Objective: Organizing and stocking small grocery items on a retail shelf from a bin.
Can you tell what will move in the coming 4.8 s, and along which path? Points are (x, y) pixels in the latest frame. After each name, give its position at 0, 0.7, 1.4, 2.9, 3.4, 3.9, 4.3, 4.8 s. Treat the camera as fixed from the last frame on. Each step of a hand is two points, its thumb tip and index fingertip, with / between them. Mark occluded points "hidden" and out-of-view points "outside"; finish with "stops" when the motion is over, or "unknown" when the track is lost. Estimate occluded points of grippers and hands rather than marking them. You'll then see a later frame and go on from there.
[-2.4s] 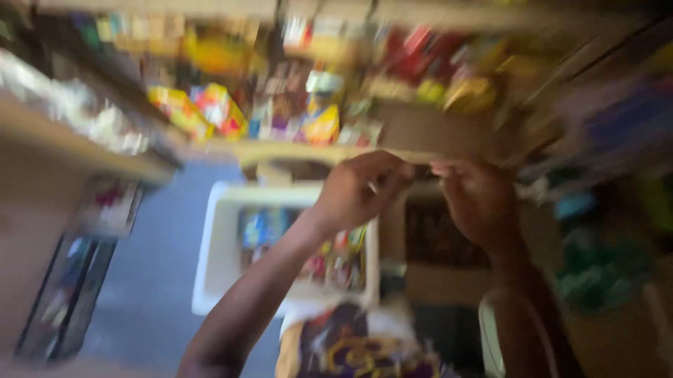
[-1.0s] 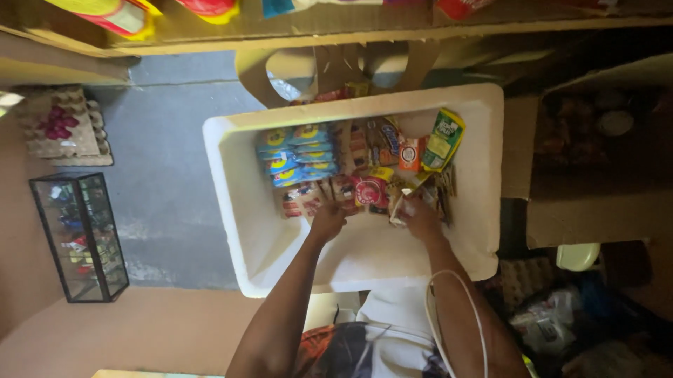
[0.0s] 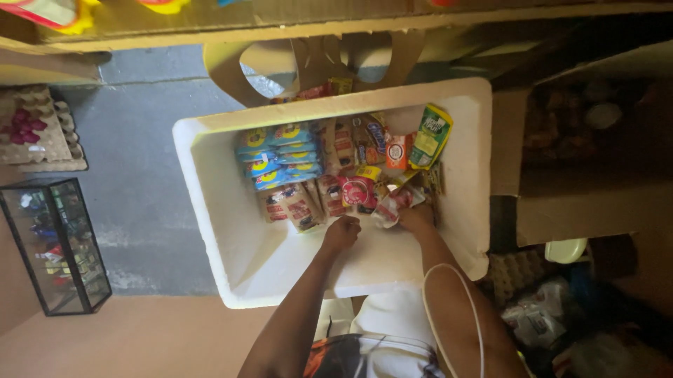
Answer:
red and white Silver Swan soy sauce pouch: (397, 205) (425, 235) hidden hidden hidden hidden hidden hidden
left hand: (358, 226)/(359, 223) (414, 254)/(409, 196) unknown
right hand: (396, 212)/(402, 211) (450, 213)/(458, 202) unknown

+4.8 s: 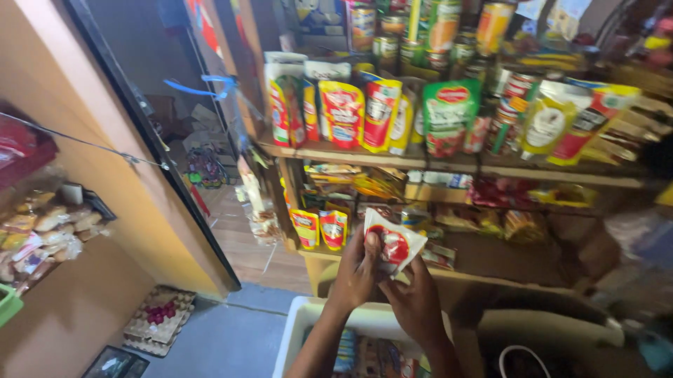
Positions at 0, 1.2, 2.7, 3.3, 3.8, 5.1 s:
red and white Silver Swan soy sauce pouch: (391, 244) (291, 106) (295, 110) stops
red and yellow Papa ketchup pouch: (343, 113) (343, 113) (343, 119) (338, 116) (335, 115) (343, 145)
left hand: (373, 235)/(383, 232) (288, 126)/(273, 106) (301, 144)/(257, 120) (315, 134)/(273, 117) (313, 140)/(272, 113) (327, 248)/(318, 230)
right hand: (380, 278)/(392, 246) (304, 131)/(319, 119) (315, 149)/(331, 139) (326, 145)/(344, 133) (319, 145)/(338, 133) (376, 286)/(381, 279)

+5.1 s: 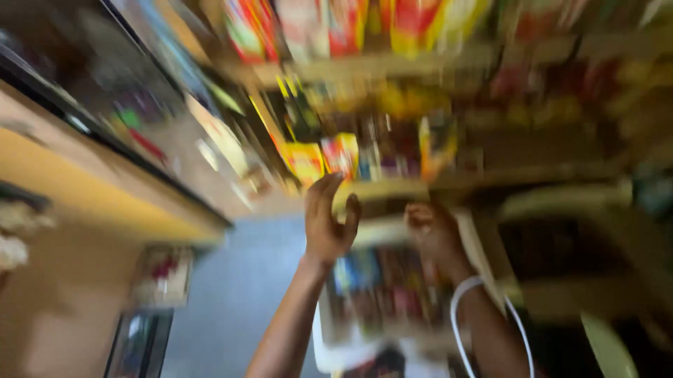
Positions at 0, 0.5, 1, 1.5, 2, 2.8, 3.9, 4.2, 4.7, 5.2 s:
strip of gold coffee sachets: hidden (429, 319) (429, 319) (433, 325) (441, 312) (447, 315) (635, 336) outside outside outside
left hand: (350, 196)/(334, 176) (396, 338)/(393, 328) (421, 361)/(415, 361) (435, 366)/(423, 350) (437, 355)/(422, 344) (421, 311)/(416, 310) (527, 239)/(519, 239) (553, 249)/(542, 233) outside/(627, 231) outside/(667, 214)
right hand: (408, 218)/(412, 207) (450, 342)/(452, 337) (432, 361)/(434, 358) (430, 365)/(430, 364) (430, 343)/(436, 354) (457, 318)/(473, 281) (632, 305)/(613, 281) outside outside outside

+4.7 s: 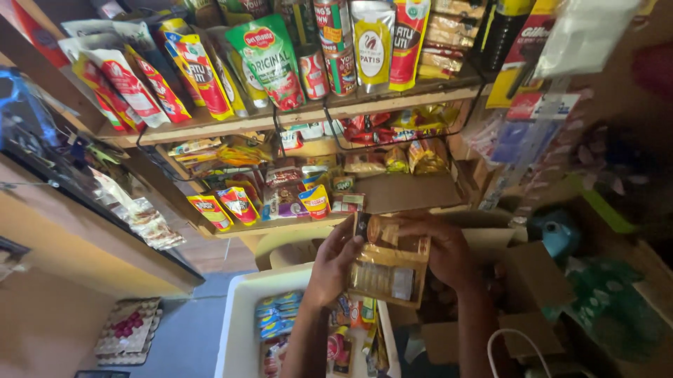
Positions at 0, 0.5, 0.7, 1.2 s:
strip of gold coffee sachets: (388, 259) (392, 239) (392, 238) (350, 238)
left hand: (358, 239)/(353, 218) (362, 227)/(349, 201) (364, 229)/(367, 220) (325, 227)/(325, 213)
right hand: (410, 241)/(401, 226) (414, 234)/(407, 213) (412, 226)/(405, 211) (368, 225)/(364, 215)

